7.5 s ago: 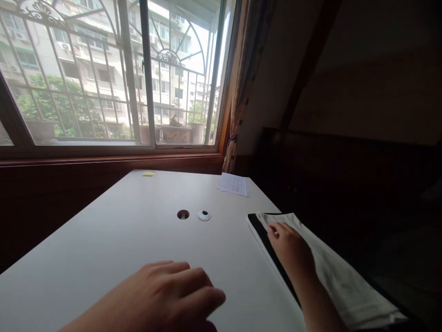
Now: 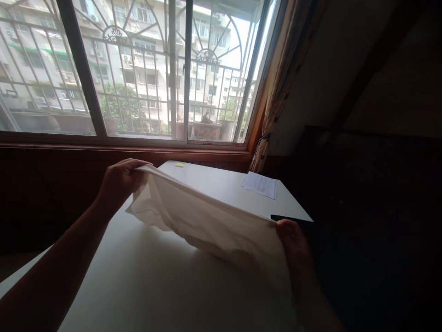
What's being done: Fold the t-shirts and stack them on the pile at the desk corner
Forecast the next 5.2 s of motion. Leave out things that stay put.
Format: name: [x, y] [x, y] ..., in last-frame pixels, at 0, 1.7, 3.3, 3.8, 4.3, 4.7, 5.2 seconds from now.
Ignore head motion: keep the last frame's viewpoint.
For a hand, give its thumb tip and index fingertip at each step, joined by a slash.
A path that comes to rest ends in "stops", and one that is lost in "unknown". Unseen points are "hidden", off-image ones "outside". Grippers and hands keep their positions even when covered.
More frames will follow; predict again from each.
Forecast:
off-white t-shirt: [207, 226] [113, 222] [101, 218] [86, 223] stops
black t-shirt with pink lettering: [338, 272] [338, 272] [348, 296] [260, 218] [179, 216] [178, 256] [176, 255]
left hand: [147, 172]/[153, 167] [133, 215]/[130, 203] [127, 221]/[133, 213] [125, 220]/[131, 214] [127, 219]/[130, 203] [145, 233]/[157, 229] [127, 217]/[131, 210]
right hand: [273, 224]/[274, 225] [254, 234]/[251, 230] [338, 228]/[337, 233] [301, 73]/[285, 69] [273, 217]/[272, 223] [239, 241]/[234, 235] [208, 221]/[204, 223]

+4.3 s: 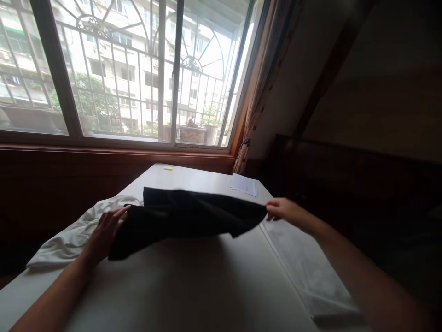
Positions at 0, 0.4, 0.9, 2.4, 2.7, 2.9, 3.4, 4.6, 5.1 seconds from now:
black t-shirt with pink lettering: [193, 214] [190, 251] [191, 250] [218, 227] [207, 253] [201, 267] [208, 272] [219, 252] [159, 223]
left hand: [127, 225]/[130, 208] [146, 237]/[158, 232] [129, 222]/[135, 215] [153, 170]/[157, 169] [137, 210]/[146, 201] [168, 217]/[173, 212] [209, 254]/[211, 257] [203, 264]/[197, 231] unknown
right hand: [263, 210]/[263, 215] [236, 233]/[231, 229] [212, 217]/[208, 220] [305, 198]/[304, 196] [277, 225]/[275, 224] [269, 235]/[267, 233] [273, 238]/[270, 235] unknown

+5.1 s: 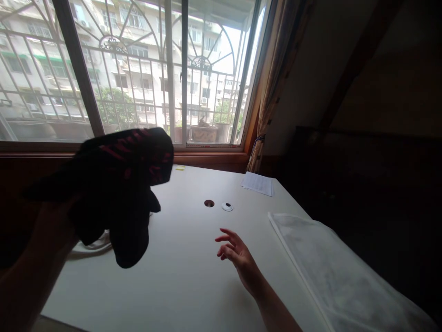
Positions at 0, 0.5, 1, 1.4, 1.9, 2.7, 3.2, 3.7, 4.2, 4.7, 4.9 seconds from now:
black t-shirt with pink lettering: [166, 222] [122, 198] [131, 204] [118, 212] stops
white t-shirt: [338, 275] [338, 275] [338, 275] [338, 275] [338, 275] [336, 277] [330, 277] [324, 274] [304, 242] [266, 153] [197, 206]
right hand: [224, 246]/[221, 231] [218, 250]/[216, 235] [214, 255]/[210, 245] [227, 243]/[221, 240] [281, 238]/[278, 237] [338, 256]/[329, 261] [320, 245]/[318, 252] [324, 250]/[320, 257] [318, 194]/[321, 197] [386, 96]/[386, 75] [294, 165]/[296, 165]

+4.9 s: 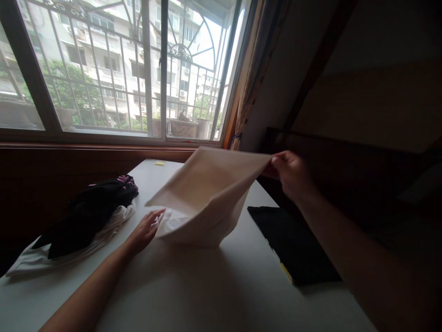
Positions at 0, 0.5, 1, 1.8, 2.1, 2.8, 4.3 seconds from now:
white t-shirt: [207, 196] [195, 245] [195, 259] [216, 224] [215, 237] [212, 235] [220, 228]
left hand: [162, 224]/[165, 211] [172, 241]/[177, 236] [171, 245]/[178, 236] [137, 212]/[139, 210] [146, 221]/[146, 215] [148, 223]/[147, 226] [181, 247]/[178, 213]
right hand: [273, 159]/[274, 159] [233, 211]/[231, 207] [191, 265]/[186, 245] [292, 214]/[296, 216] unknown

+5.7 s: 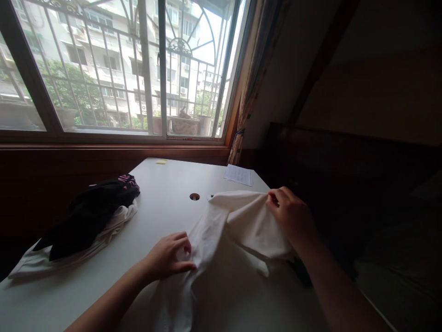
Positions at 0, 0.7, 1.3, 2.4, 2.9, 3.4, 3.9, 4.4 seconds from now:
white t-shirt: [221, 240] [217, 239] [204, 236] [182, 251] [137, 225] [104, 206] stops
left hand: [196, 267]/[189, 256] [186, 254]/[187, 259] [159, 217]/[161, 212] [176, 236]/[168, 211] unknown
right hand: [270, 198]/[268, 198] [230, 223]/[228, 220] [231, 213]/[229, 215] [189, 233]/[189, 231] [215, 236]/[209, 236] [213, 242]/[206, 243] [213, 243]/[206, 244] [228, 229]/[221, 228]

